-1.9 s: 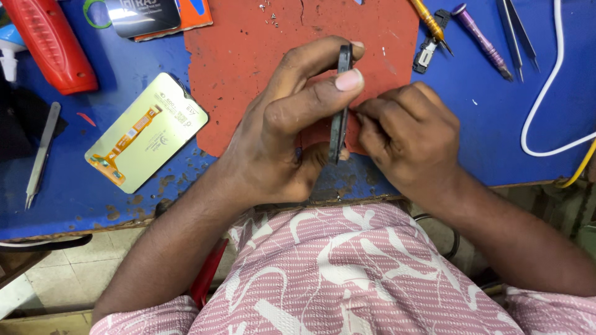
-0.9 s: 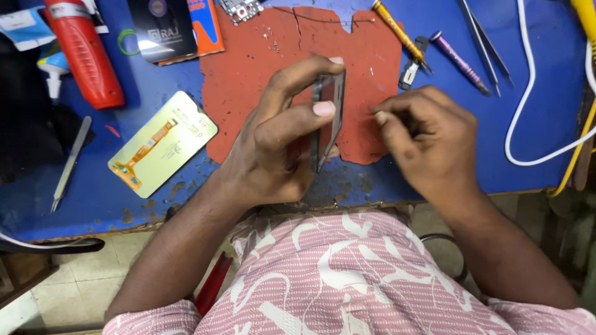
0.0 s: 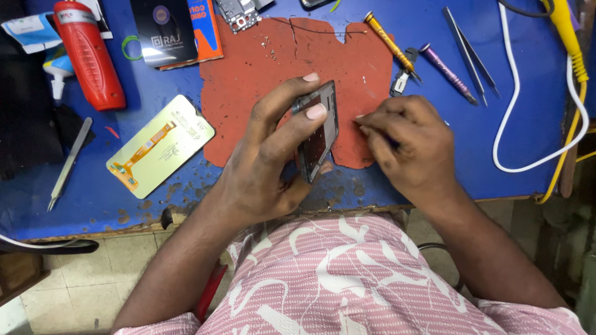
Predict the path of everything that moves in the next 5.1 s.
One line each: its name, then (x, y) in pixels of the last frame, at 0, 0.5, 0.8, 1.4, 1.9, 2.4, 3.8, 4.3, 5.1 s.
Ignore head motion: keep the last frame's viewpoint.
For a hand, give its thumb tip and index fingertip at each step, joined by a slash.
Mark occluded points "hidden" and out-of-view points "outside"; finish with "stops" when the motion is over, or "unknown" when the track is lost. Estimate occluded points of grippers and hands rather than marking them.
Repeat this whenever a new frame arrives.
black phone frame: (319, 130) (313, 137) (328, 122) (327, 127) (328, 131) (326, 141) (324, 148) (329, 158) (328, 142)
small thin metal blade: (373, 117) (364, 118) (368, 126) (360, 123) (351, 125) hidden hidden (354, 145) (350, 109)
left hand: (329, 162)/(315, 118) (332, 164)/(295, 116) (317, 157)/(301, 91) (319, 156)/(314, 88) (318, 159)/(314, 94) (317, 164)/(312, 103) (319, 170)/(311, 146) (332, 219)/(336, 224) (330, 199)/(325, 205)
right hand: (372, 131)/(366, 118) (364, 120)/(368, 113) (367, 126)/(374, 120) (360, 120)/(366, 117) (356, 122)/(371, 126) (351, 124)/(360, 125) (353, 147)/(361, 143) (351, 143)/(362, 139) (353, 110)/(363, 109)

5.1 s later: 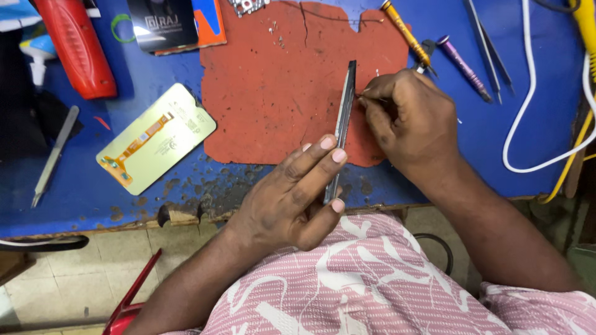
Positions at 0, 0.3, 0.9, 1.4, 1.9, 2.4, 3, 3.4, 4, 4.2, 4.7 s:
black phone frame: (341, 132) (340, 138) (341, 144) (343, 146) (346, 146) stops
left hand: (339, 192)/(337, 199) (330, 198)/(328, 208) (337, 206)/(326, 214) (335, 207)/(332, 215) (340, 210)/(337, 218) (340, 208)/(335, 218) (340, 207)/(336, 215) (340, 208)/(334, 215) (342, 208)/(336, 214) (340, 209)/(334, 215) (340, 208)/(330, 215)
right hand: (366, 98)/(378, 97) (369, 99)/(381, 99) (367, 99)/(381, 103) (367, 102)/(383, 102) (375, 106)/(386, 106) (375, 106)/(387, 105) (375, 103)/(388, 107) (378, 106)/(390, 108) (378, 102)/(390, 107) (376, 109)/(385, 110) (379, 102)/(391, 107)

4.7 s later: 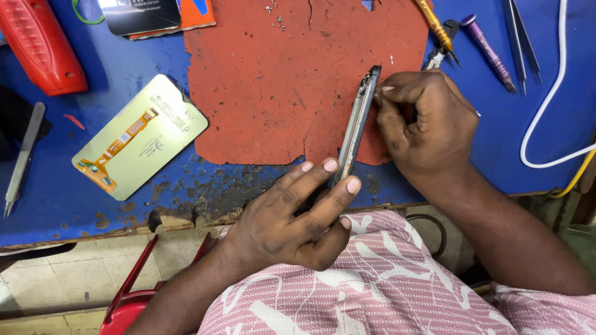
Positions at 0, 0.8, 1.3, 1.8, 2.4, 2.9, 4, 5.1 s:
black phone frame: (352, 140) (349, 141) (351, 140) (327, 102) (342, 103) (351, 81) (357, 79) (359, 80)
small thin metal blade: hidden hidden hidden (433, 85) (382, 46) (365, 22) (368, 31) (369, 27)
left hand: (342, 211)/(332, 219) (340, 213)/(332, 217) (342, 211)/(333, 218) (318, 174)/(320, 182) (339, 199)/(332, 145) (353, 185)/(347, 105) (355, 191)/(360, 92) (357, 191)/(359, 92)
right hand: (387, 94)/(401, 101) (376, 111)/(391, 120) (381, 98)/(394, 100) (420, 85)/(439, 78) (393, 39)/(390, 34) (375, 27)/(382, 16) (371, 36)/(385, 29) (372, 33)/(385, 18)

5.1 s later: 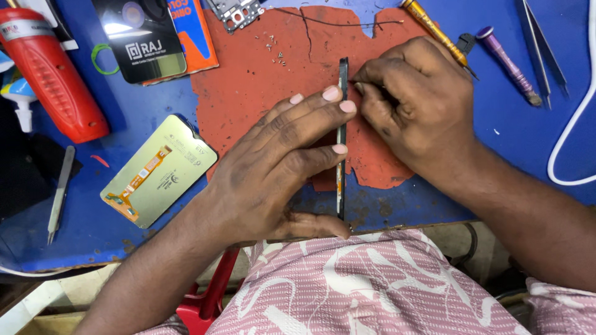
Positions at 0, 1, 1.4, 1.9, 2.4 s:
right hand: (360, 86)/(368, 75) (357, 107)/(365, 95) (353, 108)/(363, 98) (355, 104)/(363, 94) (356, 109)/(363, 98)

